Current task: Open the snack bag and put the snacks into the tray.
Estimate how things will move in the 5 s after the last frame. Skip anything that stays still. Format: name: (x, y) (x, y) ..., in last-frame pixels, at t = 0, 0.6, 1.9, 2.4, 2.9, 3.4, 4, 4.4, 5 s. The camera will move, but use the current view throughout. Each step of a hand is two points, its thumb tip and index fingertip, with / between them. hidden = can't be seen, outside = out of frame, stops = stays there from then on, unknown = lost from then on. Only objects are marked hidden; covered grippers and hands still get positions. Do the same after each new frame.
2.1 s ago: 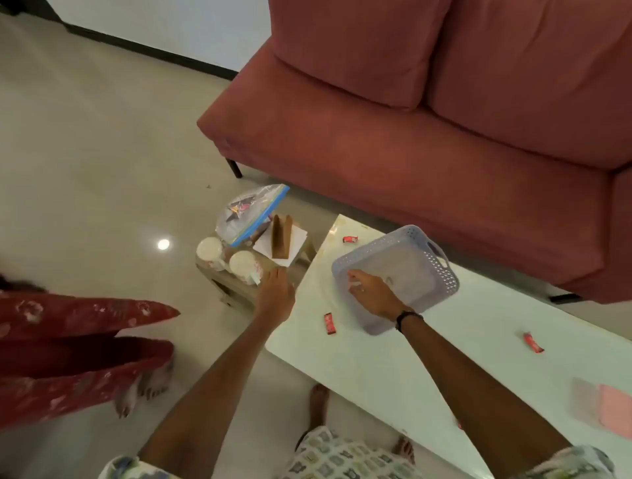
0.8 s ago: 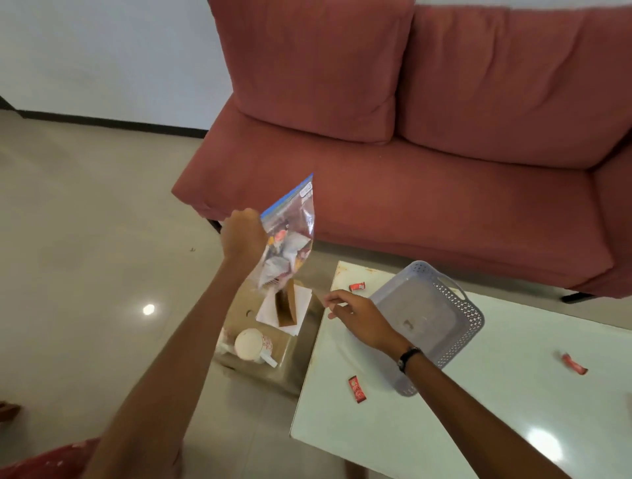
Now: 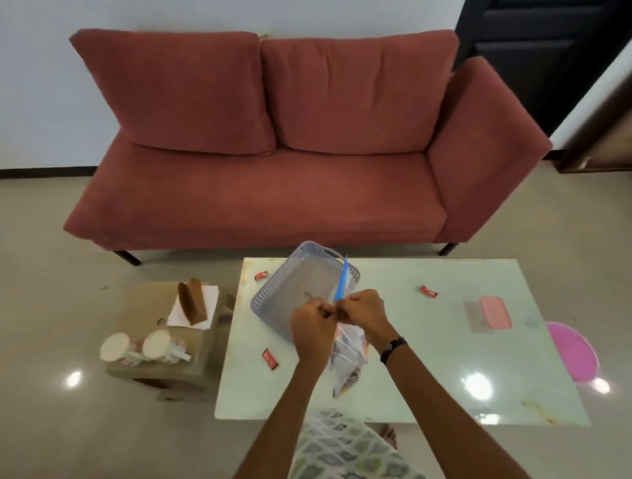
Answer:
clear zip bag with blue seal: (348, 341) (336, 297) (336, 335) (336, 337) (339, 330) (339, 333) (345, 339) (341, 341) (344, 351)
left hand: (342, 309)/(337, 317) (331, 308)/(337, 301) (334, 356)/(330, 359) (331, 346)/(335, 355) (335, 348)/(334, 356) (341, 344)/(347, 353) (341, 342)/(349, 354) (341, 348)/(347, 357) (348, 347)/(349, 364)
right hand: (337, 309)/(338, 316) (319, 300)/(323, 304) (335, 351)/(337, 354) (334, 346)/(334, 360) (342, 346)/(346, 358) (343, 352)/(339, 360) (345, 348)/(349, 360) (346, 354)/(358, 364) (348, 340)/(350, 342)

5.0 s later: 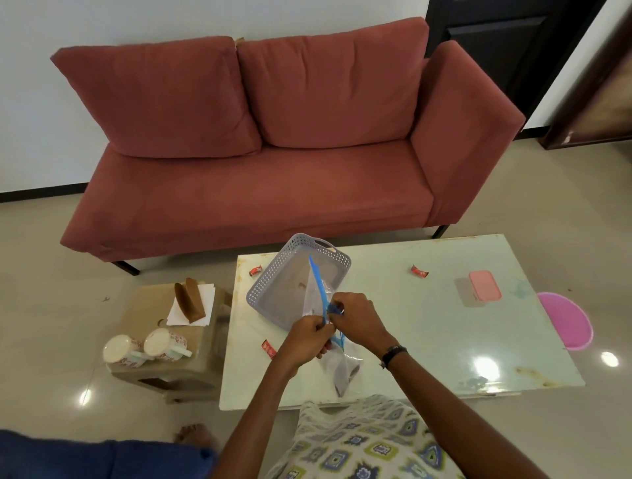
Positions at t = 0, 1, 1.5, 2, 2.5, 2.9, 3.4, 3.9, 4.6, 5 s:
clear zip bag with blue seal: (330, 324) (327, 326) (328, 334) (326, 329) (328, 337) (329, 341) (331, 336) (325, 329) (323, 293) (303, 293)
left hand: (332, 319)/(334, 335) (329, 318)/(327, 329) (328, 318)/(328, 327) (320, 308)/(317, 313) (319, 311)/(319, 321) (313, 301)/(313, 312) (311, 307)/(306, 320) (291, 302)/(295, 314) (281, 285)/(284, 298) (266, 267)/(273, 272)
right hand: (333, 313)/(335, 316) (338, 321)/(337, 323) (328, 307)/(325, 311) (326, 311)/(325, 311) (325, 294)/(325, 297) (323, 303)/(325, 305) (325, 283)/(326, 285) (346, 282)/(339, 274) (322, 326)/(312, 308) (289, 273)/(288, 284)

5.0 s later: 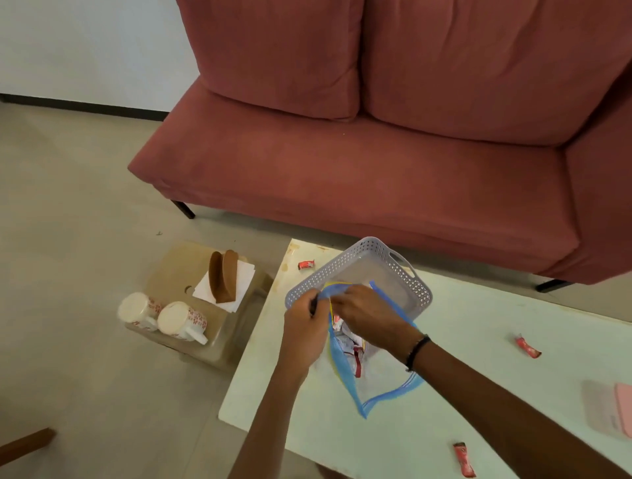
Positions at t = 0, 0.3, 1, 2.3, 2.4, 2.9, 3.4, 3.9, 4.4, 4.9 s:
clear zip bag with blue seal: (365, 351) (341, 305) (342, 286) (336, 296) (331, 297) (346, 291) (349, 299) (346, 309) (344, 303) (349, 303)
black salted peanuts packet: (341, 324) (357, 268) (381, 250) (381, 256) stops
red aloo bhujia sev packet: hidden hidden hidden (315, 287) (318, 288) (364, 270) (416, 276) (408, 285) (404, 279) (400, 270)
red aloo bhujia sev packet: hidden hidden hidden hidden hidden (342, 303) (344, 310) (340, 310) (338, 308) (333, 320)
left hand: (324, 293)/(330, 304) (308, 274)/(313, 287) (307, 280)/(310, 292) (302, 287)/(306, 298) (299, 286)/(304, 297) (324, 279)/(328, 292) (324, 286)/(331, 299) (321, 296)/(327, 309) (318, 289)/(321, 305) (321, 294)/(320, 306)
right hand: (353, 308)/(346, 322) (370, 246)/(373, 245) (397, 240)/(397, 242) (320, 289)/(316, 282) (329, 305)/(323, 298) (383, 266)/(378, 264) (429, 271)/(424, 270) (409, 274)/(406, 273) (379, 264)/(372, 272) (342, 308)/(335, 306)

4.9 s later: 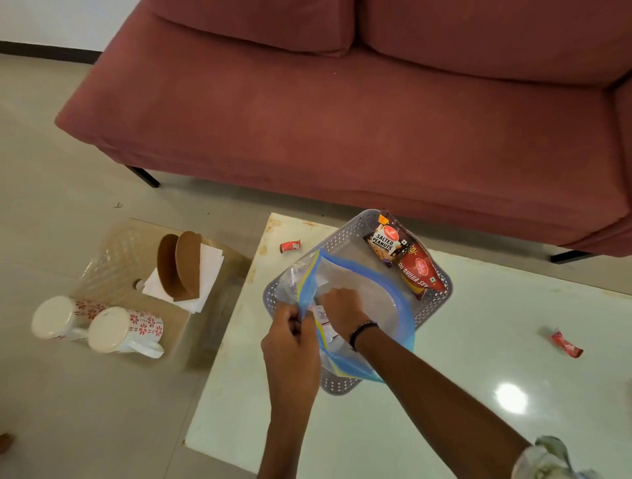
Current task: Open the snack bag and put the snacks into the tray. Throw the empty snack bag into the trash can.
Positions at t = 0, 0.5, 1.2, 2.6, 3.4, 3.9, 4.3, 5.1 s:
clear zip bag with blue seal: (351, 316) (334, 311) (353, 294) (331, 317) (332, 317) (418, 311) outside outside
red aloo bhujia sev packet: (326, 321) (340, 296) (400, 207) (376, 285) (386, 268) (401, 267) stops
left hand: (308, 304)/(307, 322) (302, 294)/(302, 310) (305, 305)/(292, 278) (316, 327)/(297, 302) (320, 324)/(302, 295) (388, 289)/(336, 245) (501, 380)/(486, 350) outside
right hand: (338, 306)/(329, 302) (346, 287)/(342, 265) (424, 186)/(418, 183) (386, 276)/(375, 282) (394, 270)/(382, 256) (466, 307)/(454, 295) outside outside

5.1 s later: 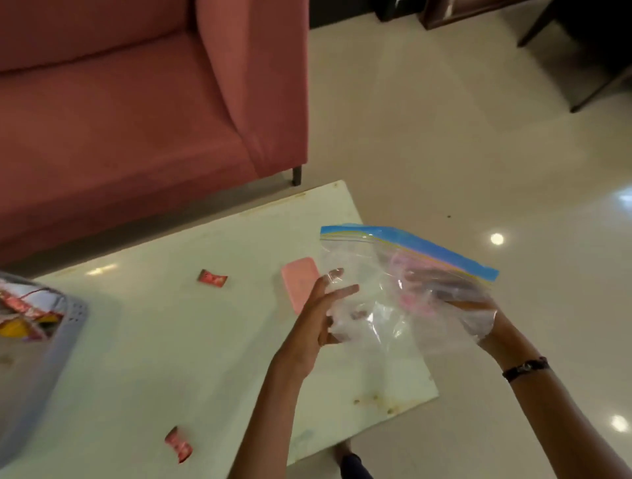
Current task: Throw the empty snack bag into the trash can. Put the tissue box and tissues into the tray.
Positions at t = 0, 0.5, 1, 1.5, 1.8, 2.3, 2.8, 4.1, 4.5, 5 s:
clear zip bag with blue seal: (410, 291) (453, 286) (422, 268) (419, 266) (416, 270) (387, 294) hidden hidden hidden hidden
left hand: (344, 291)/(350, 270) (447, 299)/(440, 282) (420, 303)/(423, 292) (416, 299)/(421, 291) (400, 300)/(404, 291) (264, 331)/(271, 319) outside outside outside outside
right hand: (427, 295)/(416, 282) (454, 320)/(456, 283) (433, 300)/(429, 280) (416, 280)/(418, 272) (422, 285)/(424, 275) (301, 304)/(290, 306) (16, 405)/outside outside outside outside

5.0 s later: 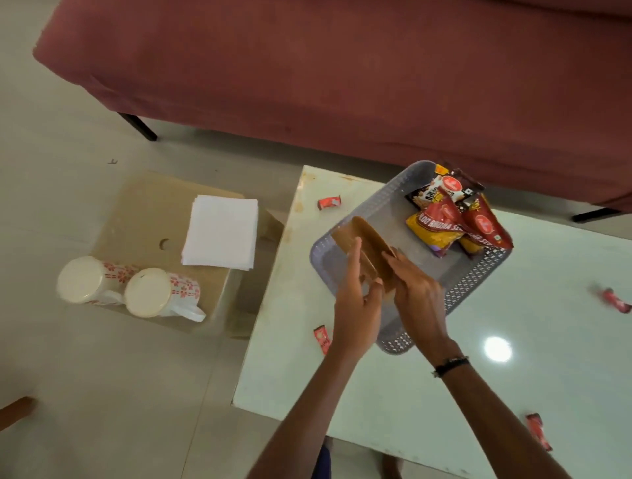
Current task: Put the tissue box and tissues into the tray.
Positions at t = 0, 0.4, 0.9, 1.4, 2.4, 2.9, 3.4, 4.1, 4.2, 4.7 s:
brown wooden tissue holder: (365, 252) (397, 253) (399, 251) (389, 244) stops
stack of white tissues: (221, 232) (221, 232) (221, 232) (221, 232) (282, 226) (386, 252) (436, 263) (395, 242) stops
left hand: (384, 272)/(362, 236) (407, 275)/(400, 252) (394, 268)/(395, 244) (235, 261)/(229, 238) (259, 221)/(236, 214) (377, 235)/(369, 220) (426, 276)/(422, 274) (401, 249)/(402, 260) (403, 250)/(400, 255) (404, 262)/(405, 263)
right hand: (397, 274)/(385, 254) (424, 275)/(415, 255) (428, 264)/(417, 258) (271, 246)/(269, 230) (295, 230)/(295, 216) (399, 239)/(395, 232) (462, 260)/(464, 249) (418, 244)/(416, 241) (418, 248)/(415, 247) (414, 258)/(413, 262)

